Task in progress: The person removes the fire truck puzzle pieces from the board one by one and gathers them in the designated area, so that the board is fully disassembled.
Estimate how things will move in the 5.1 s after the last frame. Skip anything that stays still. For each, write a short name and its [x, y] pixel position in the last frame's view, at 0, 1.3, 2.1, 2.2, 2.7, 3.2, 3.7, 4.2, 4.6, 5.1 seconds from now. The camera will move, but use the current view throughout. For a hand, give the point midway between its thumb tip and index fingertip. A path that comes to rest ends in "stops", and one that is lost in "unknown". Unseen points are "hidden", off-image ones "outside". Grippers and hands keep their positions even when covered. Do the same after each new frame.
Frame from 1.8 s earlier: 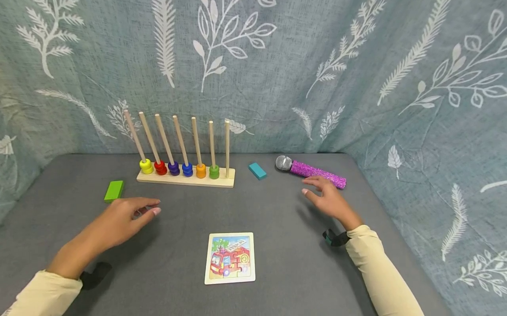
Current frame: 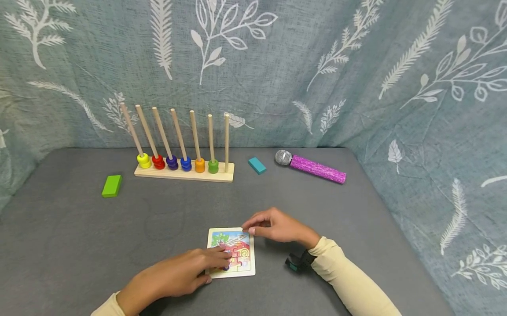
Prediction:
corner puzzle piece with green tree and sky: [219, 238] [219, 238] [220, 232] [220, 232] [220, 231] [222, 230] [228, 220] [247, 210] [257, 207] [264, 198]
left hand: [213, 270] [218, 259] [219, 261] [219, 261] [221, 261] [220, 261] stops
right hand: [237, 228] [222, 223] [213, 224] [212, 224] [213, 223] [213, 223] [219, 211] [237, 202] [247, 200] [254, 191]

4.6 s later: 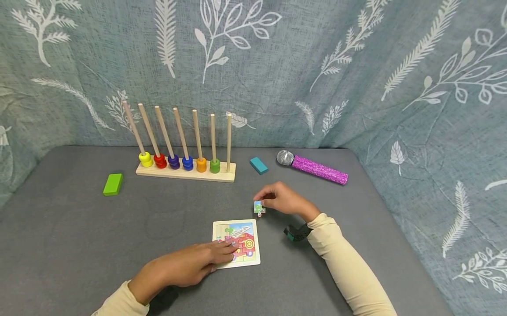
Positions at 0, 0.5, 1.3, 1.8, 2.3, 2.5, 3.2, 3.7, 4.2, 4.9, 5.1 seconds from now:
corner puzzle piece with green tree and sky: [258, 207] [265, 198] [266, 192] stops
right hand: [249, 200] [256, 191] [256, 186] [253, 192] [244, 204] [240, 209] [225, 219] [219, 223] stops

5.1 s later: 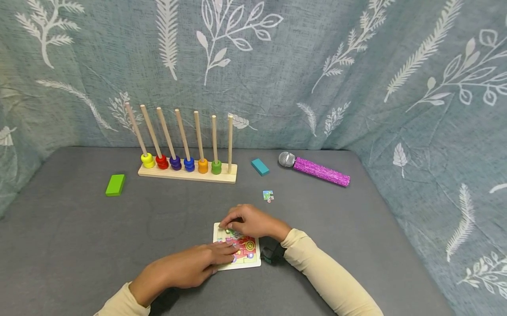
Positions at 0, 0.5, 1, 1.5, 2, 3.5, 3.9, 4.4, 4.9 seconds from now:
edge puzzle piece with sky and green tab: [233, 232] [234, 229] [238, 229] [237, 227] [247, 217] [282, 194] stops
right hand: [216, 224] [225, 223] [229, 226] [228, 224] [237, 210] [271, 189] stops

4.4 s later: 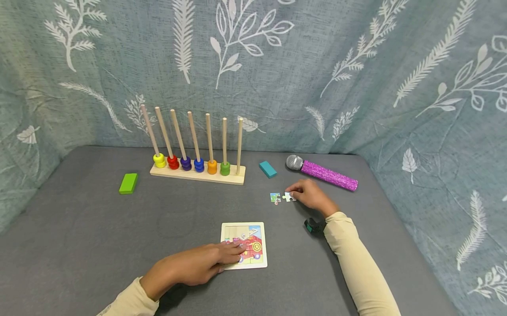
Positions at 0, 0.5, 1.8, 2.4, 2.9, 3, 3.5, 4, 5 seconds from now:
right hand: [278, 192] [279, 191] [269, 200] [254, 212] [245, 222] [245, 223] [244, 229] [243, 231] [243, 222]

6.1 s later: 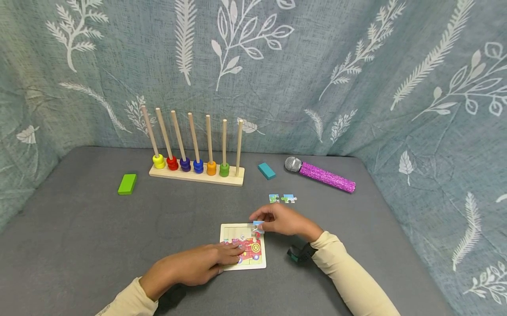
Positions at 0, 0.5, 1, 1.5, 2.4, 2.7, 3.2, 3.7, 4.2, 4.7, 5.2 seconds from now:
corner puzzle piece with ladder and red tab: [258, 227] [267, 220] [276, 214] [288, 212] [302, 198] stops
left hand: [224, 260] [225, 260] [225, 260] [224, 260] [224, 261] [223, 261] [224, 261] [224, 261] [227, 260] [223, 243] [220, 242]
right hand: [245, 222] [254, 215] [263, 210] [275, 207] [290, 193] [293, 193] [291, 194] [291, 194] [286, 192] [268, 203] [253, 213]

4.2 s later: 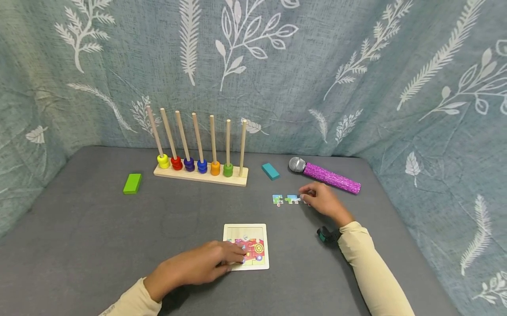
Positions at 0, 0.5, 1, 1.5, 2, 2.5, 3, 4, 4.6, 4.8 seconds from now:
puzzle piece with red truck windshield: hidden [233, 248] [233, 248] [233, 248] [233, 248] [233, 248] [233, 247] [234, 244] [252, 228] [261, 219]
left hand: [230, 260] [226, 243] [223, 242] unknown
right hand: [290, 193] [272, 204] [256, 213] [243, 224] [232, 235] [229, 237] [230, 236] [226, 236] [243, 220] [252, 213]

